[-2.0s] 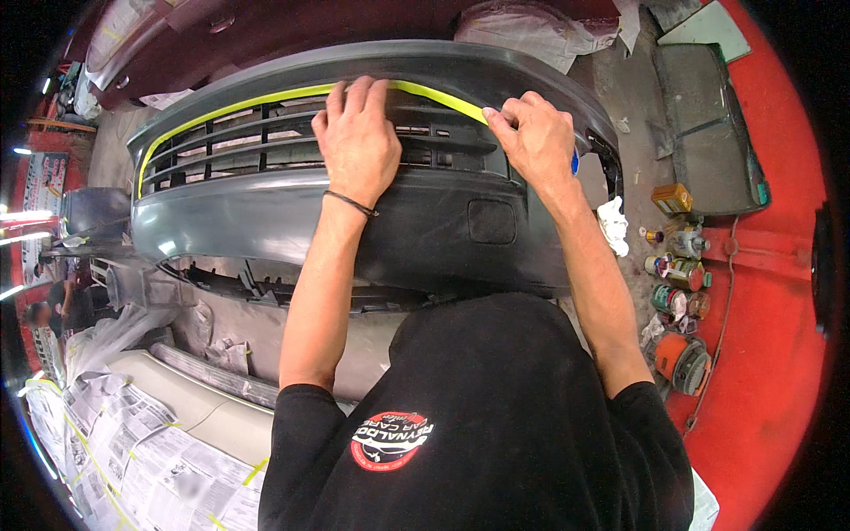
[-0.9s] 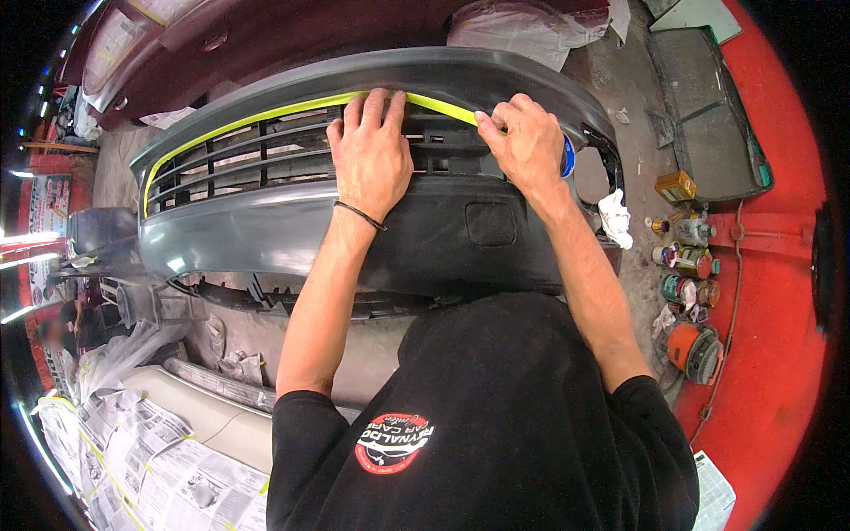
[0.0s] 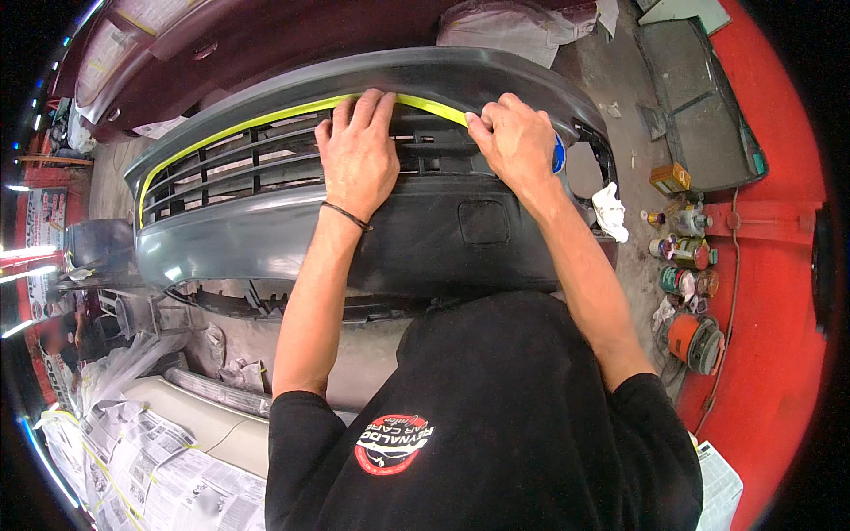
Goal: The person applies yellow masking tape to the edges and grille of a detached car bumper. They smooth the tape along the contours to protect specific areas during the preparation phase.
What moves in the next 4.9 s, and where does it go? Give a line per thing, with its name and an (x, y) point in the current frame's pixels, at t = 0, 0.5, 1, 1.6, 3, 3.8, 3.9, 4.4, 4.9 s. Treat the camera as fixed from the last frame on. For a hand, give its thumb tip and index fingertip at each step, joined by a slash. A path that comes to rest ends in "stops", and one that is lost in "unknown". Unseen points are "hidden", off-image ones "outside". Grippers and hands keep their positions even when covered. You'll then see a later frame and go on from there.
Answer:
roll of yellow masking tape with blue core: (555, 153) (558, 157) (557, 158) hidden (538, 165) (544, 182) (543, 182) hidden hidden
left hand: (382, 135)/(394, 94) (409, 138)/(422, 97) (416, 140)/(423, 98) (452, 154)/(461, 114) (421, 161)/(442, 117) (427, 162)/(447, 119) (429, 162)/(449, 119) (432, 161)/(457, 120) (413, 148)/(447, 115)
right hand: (470, 120)/(488, 126) (471, 121)/(492, 128) (471, 121)/(492, 128) (478, 126)/(499, 130) (517, 204)/(508, 163) (526, 205)/(518, 174) stops

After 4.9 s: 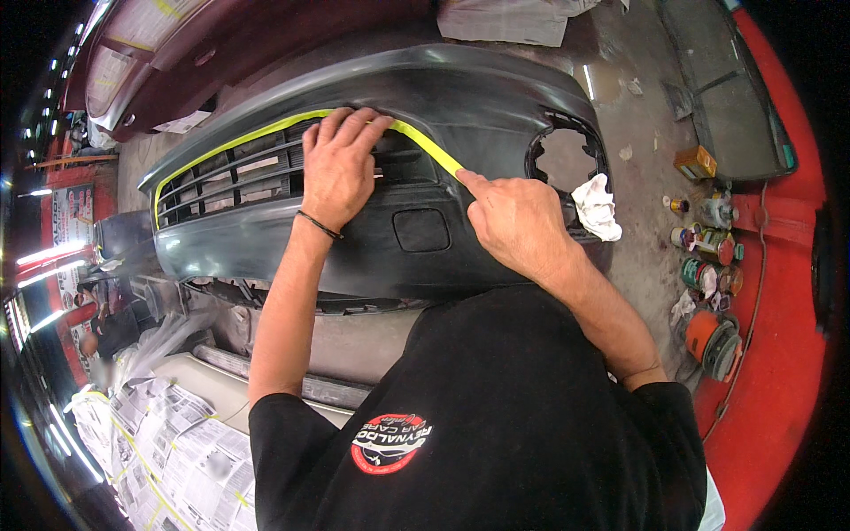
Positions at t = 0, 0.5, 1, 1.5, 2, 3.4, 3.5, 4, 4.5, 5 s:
roll of yellow masking tape with blue core: hidden hidden (510, 200) (500, 201) (496, 206) hidden hidden hidden (483, 230) (483, 230)
left hand: (363, 156)/(392, 119) (371, 157)/(402, 123) (370, 161)/(403, 127) (382, 161)/(411, 133) (385, 156)/(416, 132) (397, 166)/(429, 138) (397, 166)/(430, 138) (405, 164)/(431, 145) (407, 165)/(430, 134) (330, 172)/(298, 157)
right hand: (479, 203)/(471, 175) (470, 214)/(463, 180) (476, 220)/(464, 183) (469, 221)/(464, 188) (463, 223)/(463, 190) (459, 222)/(461, 193) (459, 222)/(460, 193) (460, 221)/(459, 192) (539, 270)/(555, 234) (625, 323)/(627, 318)

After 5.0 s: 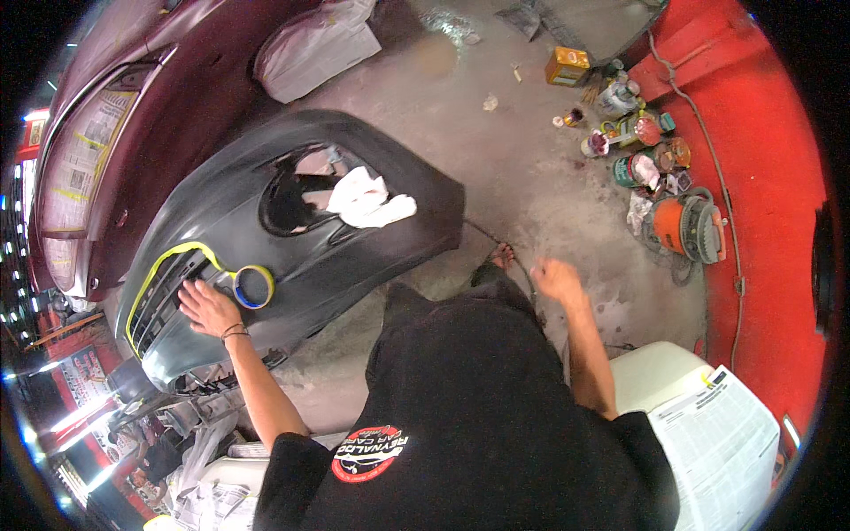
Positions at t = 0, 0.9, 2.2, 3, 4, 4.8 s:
roll of yellow masking tape with blue core: (254, 287) (254, 287) (254, 287) (254, 287) (279, 296) (266, 296)
left hand: (201, 282)/(184, 281) (223, 348)/(217, 354) (278, 145)/(291, 139) (189, 228)/(208, 241) (203, 249)/(224, 251) (203, 238)/(218, 252)
right hand: (532, 271)/(537, 264) (572, 155)/(573, 155) (398, 34)/(404, 34) (161, 211)/(170, 210) (269, 296)/(281, 300) (234, 304)/(238, 312)

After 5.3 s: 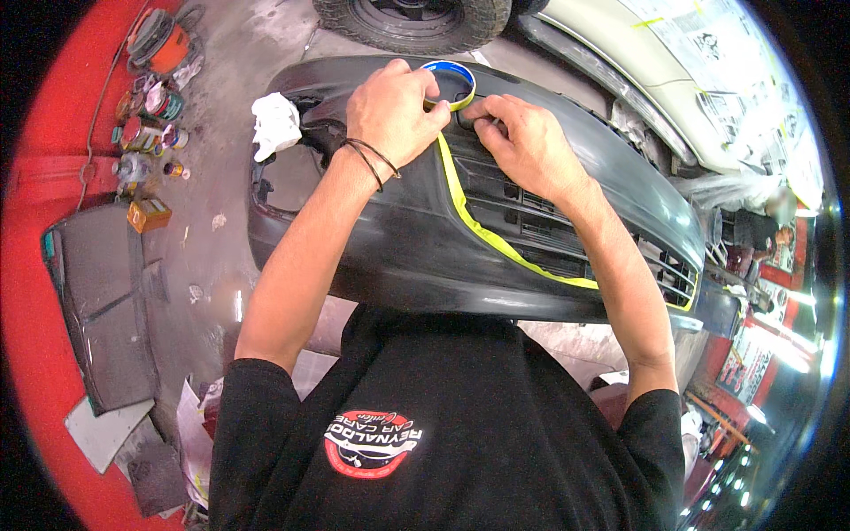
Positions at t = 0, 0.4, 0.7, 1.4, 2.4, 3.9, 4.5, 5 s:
roll of yellow masking tape with blue core: (448, 85) (469, 76) (475, 66) (477, 65) (469, 71) (415, 96) stops
left hand: (443, 107)/(425, 94) (454, 105)/(457, 92) (454, 106)/(452, 94) (456, 97)/(457, 86) (444, 92)/(439, 70) (481, 269)/(461, 227) (472, 251)/(448, 209) (478, 239)/(450, 189)
right hand: (481, 125)/(475, 117) (472, 126)/(477, 122) (463, 177)/(467, 164) (471, 187)/(485, 180) (464, 179)/(480, 184) (454, 177)/(462, 176) (452, 178)/(460, 175) (461, 172)/(467, 169)

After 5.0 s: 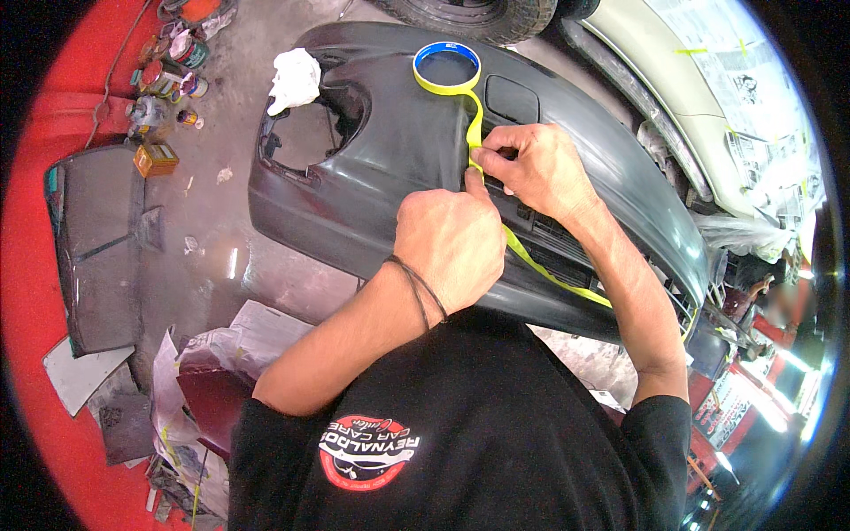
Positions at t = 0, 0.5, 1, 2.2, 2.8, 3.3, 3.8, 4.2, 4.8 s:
roll of yellow masking tape with blue core: (446, 68) (446, 68) (446, 68) (536, 112) (503, 101) (560, 138) (506, 80) (493, 75) (495, 79)
left hand: (487, 228)/(466, 172) (491, 219)/(469, 168) (492, 211)/(470, 164) (489, 200)/(466, 166) (486, 202)/(468, 162) (491, 203)/(470, 160) (487, 204)/(469, 158) (485, 196)/(466, 159) (461, 159)/(458, 145)
right hand: (480, 155)/(487, 155) (482, 155)/(491, 156) (482, 150)/(505, 153) (575, 125)/(559, 105) (498, 120)/(511, 94) (541, 139)/(549, 128) (497, 90)/(506, 74) (496, 83)/(498, 69) (492, 92)/(492, 67)

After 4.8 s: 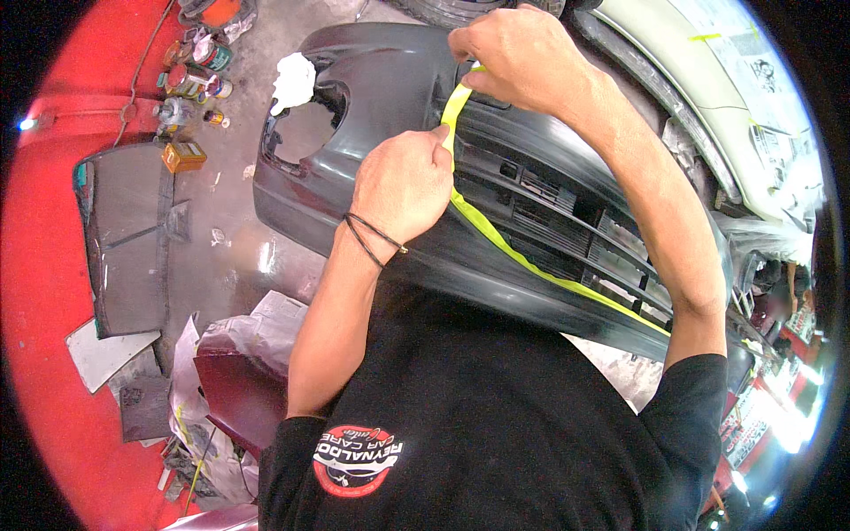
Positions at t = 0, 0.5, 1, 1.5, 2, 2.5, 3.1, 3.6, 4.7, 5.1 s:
roll of yellow masking tape with blue core: (478, 66) (458, 68) (468, 57) (472, 57) (471, 56) (426, 76) (411, 42) (404, 48) (517, 128) (536, 143)
left hand: (437, 146)/(441, 134) (399, 146)/(416, 144) (516, 153)/(489, 168) (514, 146)/(487, 157) (440, 164)/(431, 125) (438, 150)/(423, 137) (413, 107)/(391, 111) (411, 102)/(376, 106) (409, 136)/(413, 113) (428, 169)/(443, 136)
right hand: (471, 79)/(469, 54) (457, 88)/(451, 56) (464, 85)/(464, 62) (468, 84)/(467, 62) (472, 77)/(474, 65) (394, 49)/(410, 41) (368, 21)/(382, 15) (370, 15)/(377, 8) (505, 114)/(514, 109) (519, 136)/(530, 133)

